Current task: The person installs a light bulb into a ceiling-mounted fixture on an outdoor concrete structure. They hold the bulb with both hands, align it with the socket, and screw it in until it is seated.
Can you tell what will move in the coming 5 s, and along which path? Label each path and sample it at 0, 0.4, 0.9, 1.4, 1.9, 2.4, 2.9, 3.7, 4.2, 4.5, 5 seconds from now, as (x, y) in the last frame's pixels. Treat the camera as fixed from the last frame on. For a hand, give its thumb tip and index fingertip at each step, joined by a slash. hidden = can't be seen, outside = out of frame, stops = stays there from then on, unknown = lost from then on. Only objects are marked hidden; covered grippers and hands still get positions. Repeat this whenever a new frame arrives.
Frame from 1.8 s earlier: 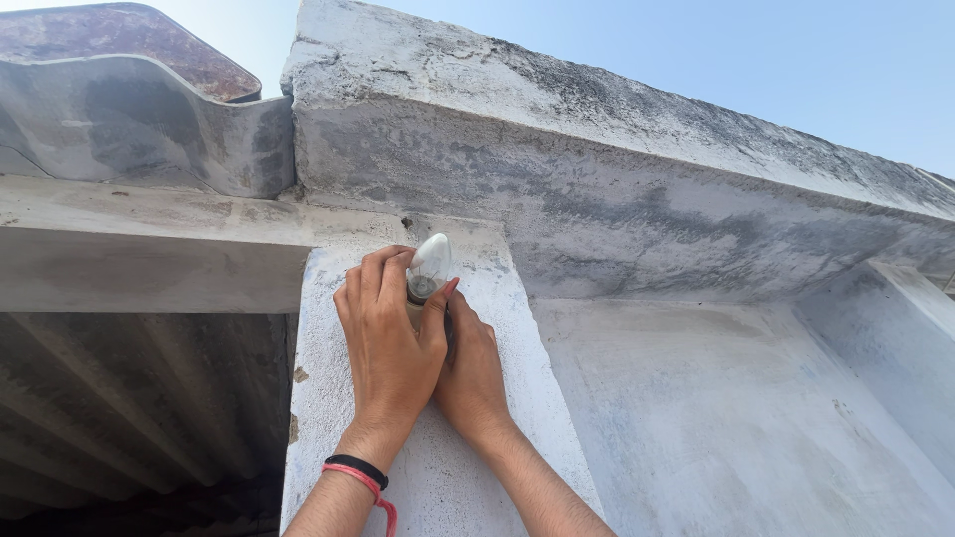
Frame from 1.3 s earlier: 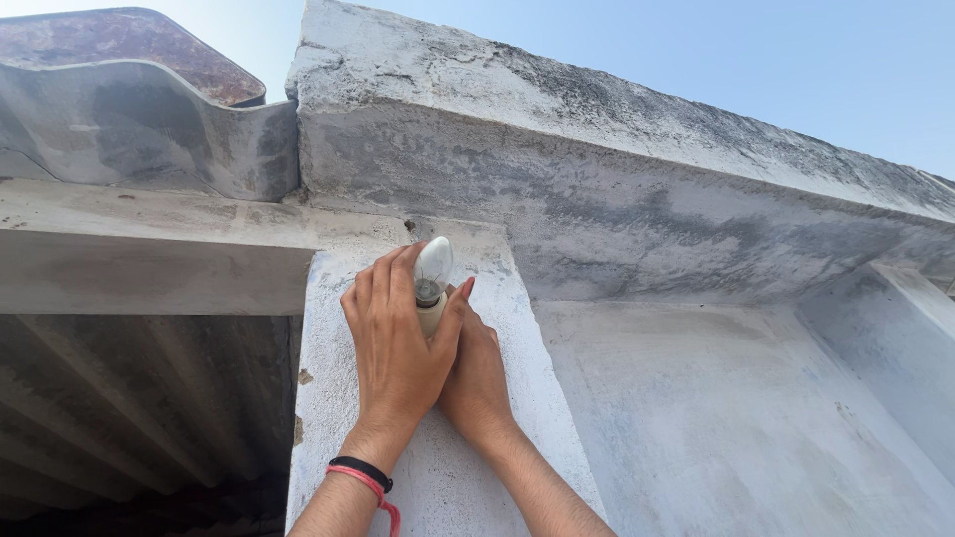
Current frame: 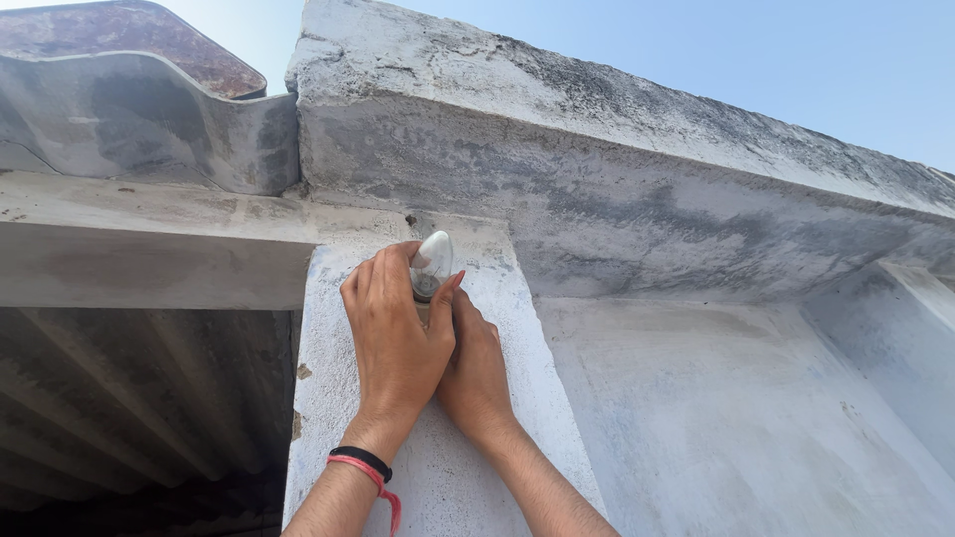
right hand: (425, 330)/(434, 306) (422, 330)/(433, 309) (427, 323)/(437, 303) (422, 328)/(434, 303) (428, 332)/(436, 306) (425, 324)/(433, 305) (422, 328)/(438, 295) (426, 335)/(442, 298) (426, 329)/(443, 288) (421, 334)/(447, 289) (427, 337)/(446, 300)

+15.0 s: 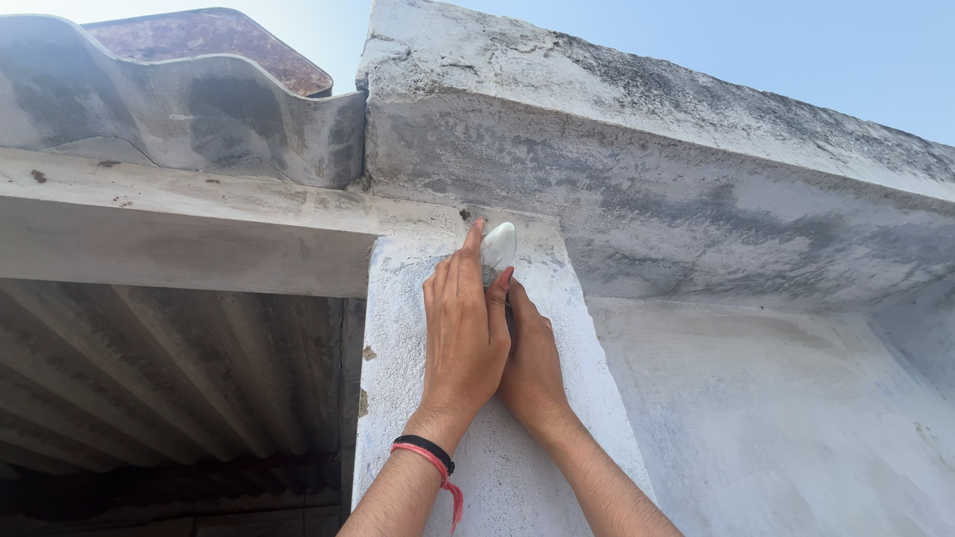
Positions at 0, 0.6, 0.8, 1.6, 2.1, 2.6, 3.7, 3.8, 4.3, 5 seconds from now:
left hand: (498, 282)/(477, 233) (504, 276)/(478, 251) (513, 272)/(478, 252) (494, 271)/(480, 238) (505, 269)/(481, 243) (514, 268)/(478, 250) (511, 268)/(474, 249) (512, 265)/(475, 253) (513, 269)/(478, 220) (515, 271)/(479, 244)

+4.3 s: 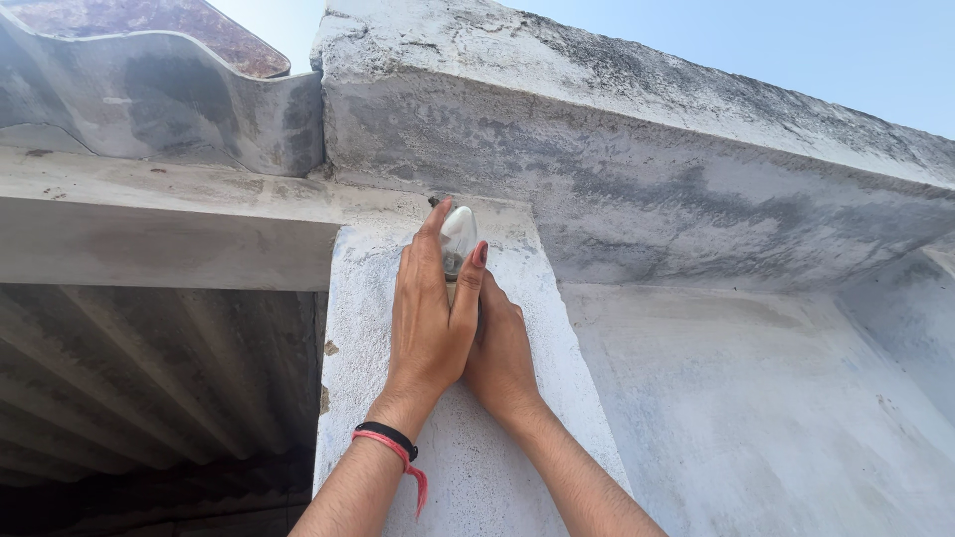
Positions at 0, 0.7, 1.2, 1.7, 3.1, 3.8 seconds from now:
left hand: (479, 254)/(443, 205) (482, 257)/(446, 230) (483, 256)/(447, 229) (482, 261)/(443, 238) (481, 262)/(436, 243) (469, 263)/(445, 238)

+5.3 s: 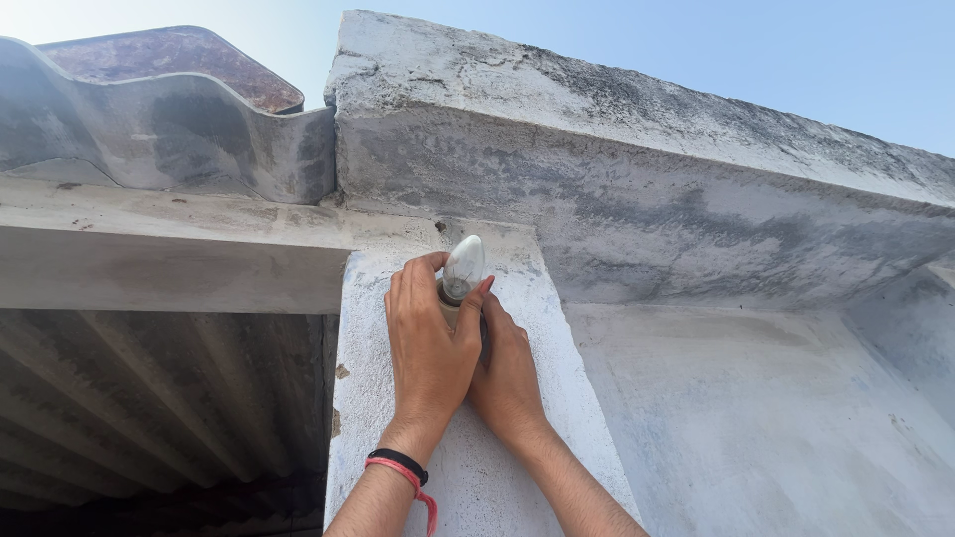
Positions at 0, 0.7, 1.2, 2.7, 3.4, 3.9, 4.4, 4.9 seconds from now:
left hand: (483, 286)/(451, 266) (483, 282)/(455, 263) (497, 278)/(452, 273) (494, 278)/(456, 258) (488, 286)/(454, 241) (486, 278)/(456, 258) (489, 278)/(452, 264) (477, 281)/(456, 245)

